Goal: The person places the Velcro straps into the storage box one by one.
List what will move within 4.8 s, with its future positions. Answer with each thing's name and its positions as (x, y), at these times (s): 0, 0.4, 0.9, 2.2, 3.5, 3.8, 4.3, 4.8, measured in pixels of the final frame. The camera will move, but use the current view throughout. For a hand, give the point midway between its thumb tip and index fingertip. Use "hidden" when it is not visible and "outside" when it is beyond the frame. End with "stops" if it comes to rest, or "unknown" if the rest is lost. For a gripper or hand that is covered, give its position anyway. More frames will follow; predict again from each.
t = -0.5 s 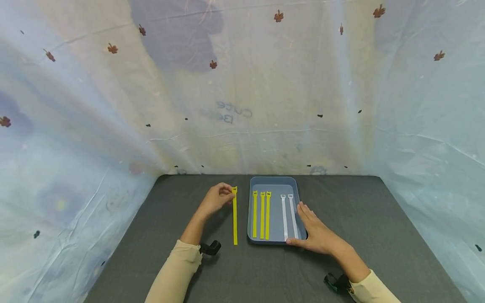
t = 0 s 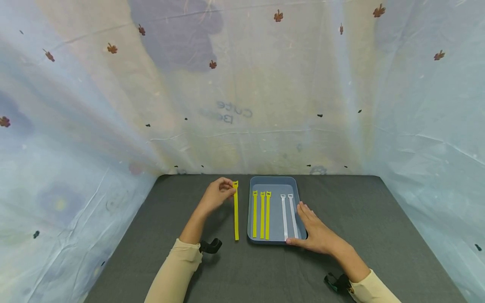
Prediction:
yellow Velcro strap: (236, 211) (238, 205) (253, 201) (274, 208) (276, 215) (276, 215) (276, 216) hidden
left hand: (232, 189) (234, 182) (247, 178) (272, 187) (272, 195) stops

